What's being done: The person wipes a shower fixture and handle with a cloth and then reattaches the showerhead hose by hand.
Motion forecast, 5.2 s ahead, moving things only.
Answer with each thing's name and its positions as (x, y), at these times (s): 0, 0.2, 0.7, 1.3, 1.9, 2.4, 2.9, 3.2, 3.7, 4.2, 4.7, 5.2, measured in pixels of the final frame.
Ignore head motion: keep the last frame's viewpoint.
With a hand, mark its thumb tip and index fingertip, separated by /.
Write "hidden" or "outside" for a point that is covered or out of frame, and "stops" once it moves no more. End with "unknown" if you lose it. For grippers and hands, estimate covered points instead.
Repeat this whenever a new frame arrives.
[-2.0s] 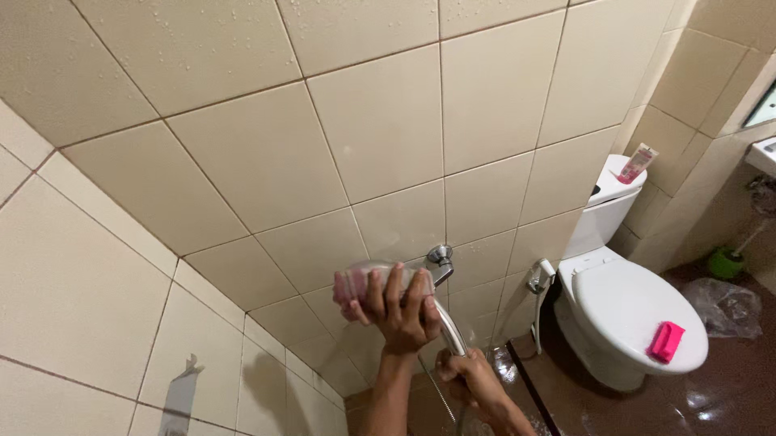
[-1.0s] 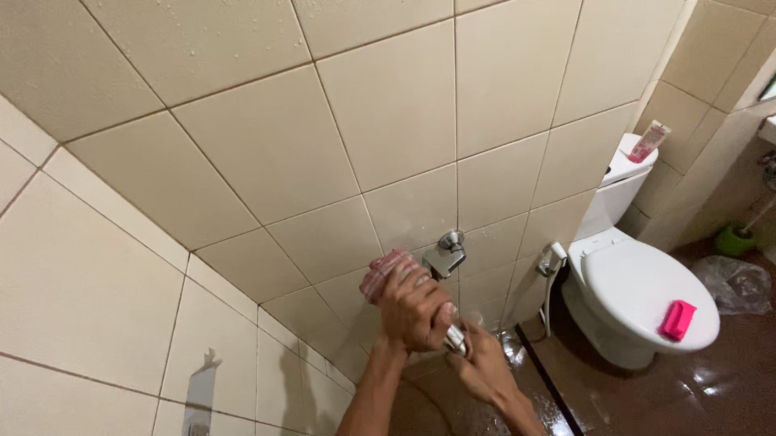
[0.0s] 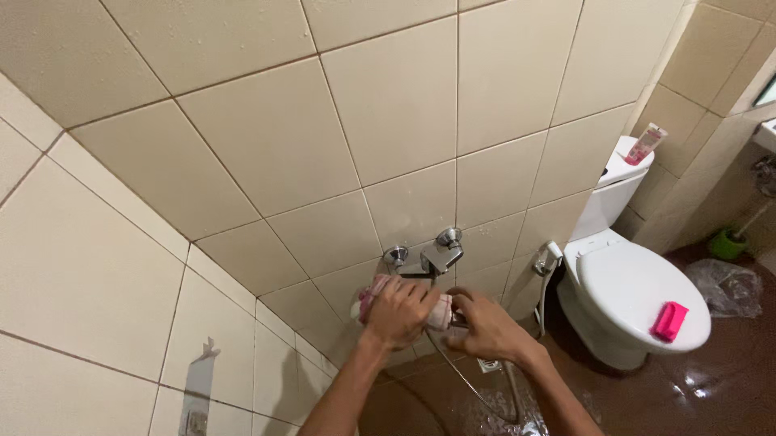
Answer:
pink checked cloth: (378, 294) (390, 304) (439, 313) (433, 303) (446, 290) (472, 294) (439, 290) (443, 290) (467, 286) (446, 284) (483, 280) (461, 282)
chrome handheld showerhead: (418, 311) (400, 321) (400, 317) (406, 306) (401, 301) (402, 307) (368, 325) (357, 321) (322, 311) (446, 349) (372, 350) (390, 379)
ribbed metal shower hose: (479, 394) (479, 388) (480, 375) (495, 372) (488, 361) (477, 358) (476, 363) (478, 352) (420, 288) (491, 368) (428, 283) (422, 291)
left hand: (424, 309)/(433, 292) (435, 313)/(440, 298) (442, 299)/(434, 278) (429, 313)/(414, 291) (386, 308)/(386, 288) (373, 319)/(372, 305) (424, 296)/(410, 292) (403, 288)/(401, 297) (355, 282)/(356, 279) (423, 289)/(420, 284) (382, 275)/(381, 278) (404, 287)/(396, 268)
right hand: (451, 343)/(451, 304) (446, 341)/(454, 285) (448, 333)/(451, 296) (449, 333)/(451, 276) (455, 306)/(456, 264) (474, 304)/(472, 279) (457, 298)/(460, 284) (464, 298)/(465, 286) (485, 300)/(486, 282) (465, 293)/(472, 286) (495, 290)/(502, 277) (473, 291)/(481, 283)

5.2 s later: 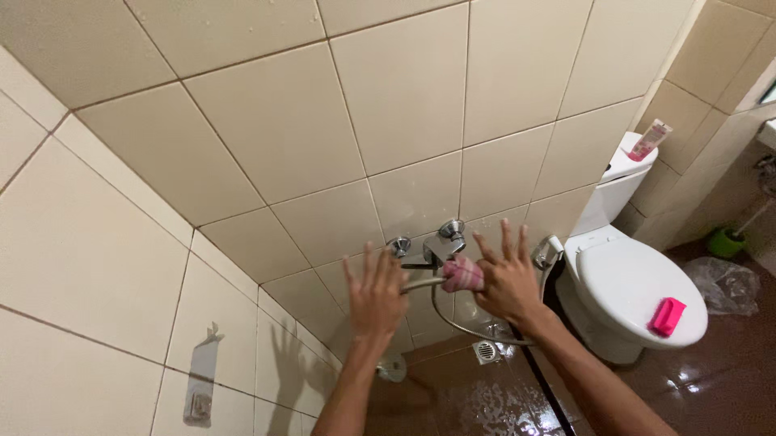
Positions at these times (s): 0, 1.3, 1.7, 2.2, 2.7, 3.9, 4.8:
pink checked cloth: (462, 274) (470, 274) (504, 270) (463, 294) (493, 286) (515, 293) (478, 295)
chrome handheld showerhead: (389, 367) (420, 385) (451, 371) (407, 397) (414, 393) (421, 400) (424, 386)
ribbed metal shower hose: (423, 282) (431, 283) (439, 273) (434, 295) (425, 288) (450, 308) (444, 310)
left hand: (405, 277)/(397, 259) (404, 281)/(416, 273) (386, 292)/(387, 264) (415, 295)/(420, 268) (362, 304)/(361, 274) (405, 319)/(419, 310) (445, 313)/(447, 310)
right hand: (474, 283)/(482, 276) (481, 286)/(485, 269) (512, 283)/(513, 263) (466, 311)/(483, 291) (495, 301)/(502, 278) (514, 312)/(508, 299) (473, 299)/(473, 272)

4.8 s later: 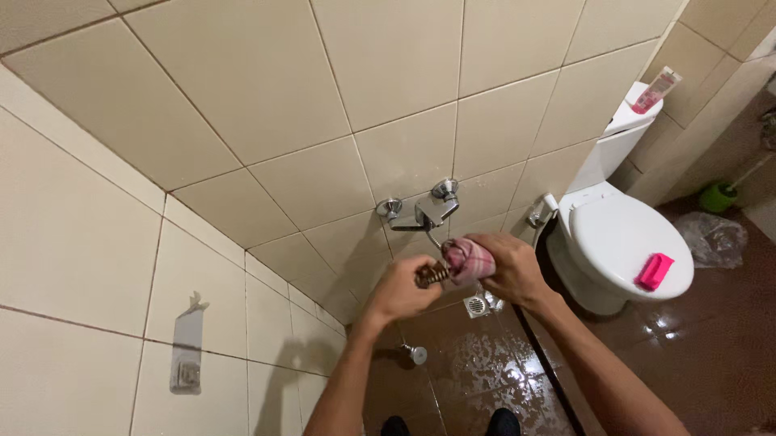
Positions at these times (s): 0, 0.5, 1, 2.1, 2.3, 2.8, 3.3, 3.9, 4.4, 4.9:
pink checked cloth: (467, 260) (469, 291) (477, 283) (433, 296) (413, 292) (412, 245) (367, 274) (400, 243) (386, 267) (416, 252)
chrome handheld showerhead: (413, 354) (443, 345) (458, 367) (466, 364) (461, 365) (409, 350) (396, 360) (431, 379) (405, 338) (405, 338)
ribbed metal shower hose: (433, 277) (454, 257) (448, 249) (470, 265) (463, 267) (440, 261) (452, 227) (433, 255) (477, 209) (446, 272)
left hand: (434, 280)/(436, 277) (477, 303)/(467, 273) (458, 286)/(446, 266) (454, 322)/(443, 303) (428, 309)/(422, 292) (424, 265)/(424, 253) (385, 288)/(381, 278) (412, 264)/(413, 251) (405, 281)/(398, 277) (419, 266)/(421, 251)
right hand: (463, 265)/(462, 238) (473, 309)/(478, 261) (514, 263)/(499, 264) (510, 218)/(505, 216) (509, 227)/(497, 232) (449, 265)/(453, 255) (520, 226)/(513, 222) (431, 268)/(442, 246) (549, 206)/(546, 206) (455, 286)/(460, 274)

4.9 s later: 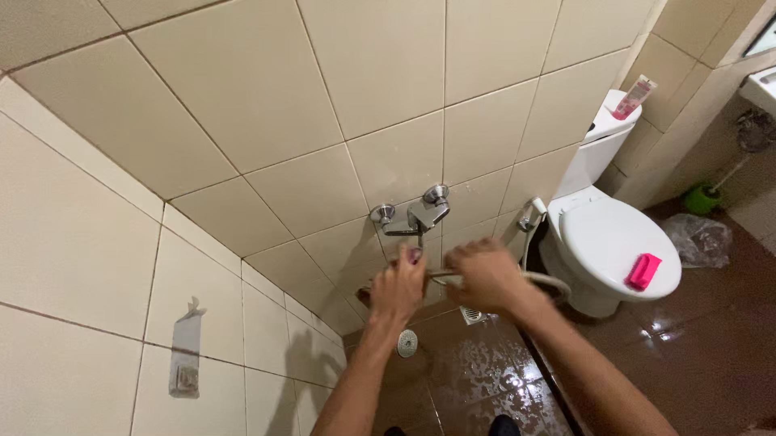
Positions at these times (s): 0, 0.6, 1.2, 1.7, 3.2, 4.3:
pink checked cloth: (413, 256) (384, 275) (395, 261) (374, 283) (409, 273) (389, 234)
chrome handheld showerhead: (404, 339) (422, 328) (419, 307) (419, 280) (457, 255) (452, 210)
ribbed metal shower hose: (443, 274) (441, 262) (429, 272) (462, 243) (495, 320) (454, 298)
left hand: (417, 268)/(419, 254) (402, 285)/(393, 281) (413, 275)/(409, 257) (368, 270)/(347, 254) (398, 268)/(389, 251) (390, 253)/(359, 244)
right hand: (452, 287)/(456, 275) (466, 264)/(481, 275) (433, 279)/(437, 278) (480, 257)/(476, 253) (483, 278)/(486, 262) (470, 248)/(479, 244)

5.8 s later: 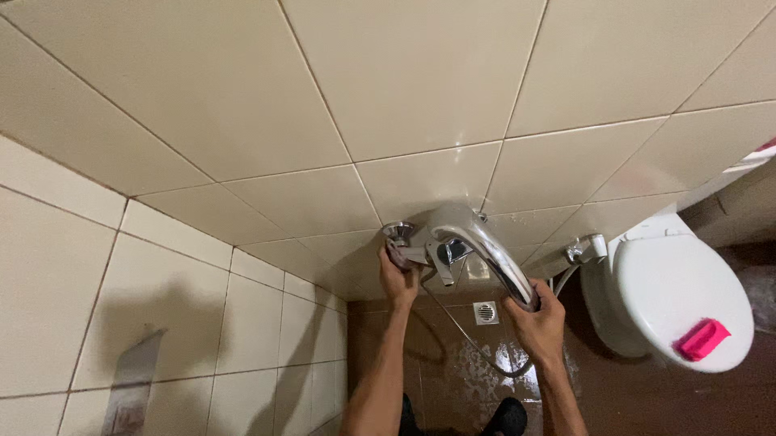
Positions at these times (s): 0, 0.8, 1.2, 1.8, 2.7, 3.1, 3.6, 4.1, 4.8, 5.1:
pink checked cloth: (398, 256) (419, 290) (422, 270) (406, 260) (402, 236) (399, 244) (403, 243) (409, 270) (420, 287) (404, 277)
ribbed metal shower hose: (473, 346) (479, 329) (481, 343) (484, 344) (473, 341) (471, 349) stops
left hand: (401, 252)/(398, 249) (416, 276)/(424, 276) (433, 279)/(407, 255) (421, 275)/(418, 253) (405, 258)/(411, 243) (411, 273)/(407, 273) (406, 262)/(407, 269) (395, 259)/(395, 256) (397, 267)/(401, 257) (388, 261)/(383, 259)

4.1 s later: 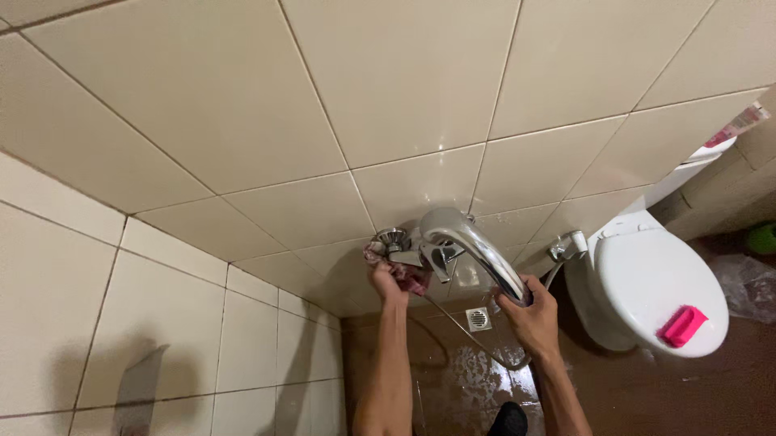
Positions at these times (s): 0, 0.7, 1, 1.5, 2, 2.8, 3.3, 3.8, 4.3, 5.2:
pink checked cloth: (403, 272) (414, 288) (398, 279) (395, 239) (398, 254) (475, 287) (458, 246) (457, 232) (452, 232) (447, 234)
chrome handheld showerhead: (477, 245) (465, 249) (466, 243) (473, 247) (489, 249) (489, 240) (499, 233) (503, 230) (495, 223) (494, 231)
ribbed metal shower hose: (473, 339) (471, 341) (467, 339) (471, 345) (478, 350) (528, 366) (514, 353) (512, 358) (502, 351) (519, 353)
left hand: (389, 263)/(388, 260) (391, 270)/(394, 260) (382, 265)/(377, 263) (412, 253)/(408, 227) (412, 283)/(405, 256) (463, 273)/(455, 264) (484, 279)/(465, 239) (481, 237)/(450, 229) (468, 260)/(458, 233) (467, 265)/(456, 228)
right hand: (499, 296)/(505, 285) (488, 291)/(495, 284) (488, 291)/(496, 284) (492, 299)/(500, 293) (506, 298)/(514, 292) (518, 289)/(522, 283) (523, 281)/(529, 275) (525, 279)/(533, 275) (518, 263)/(528, 243) (525, 271)/(533, 249)

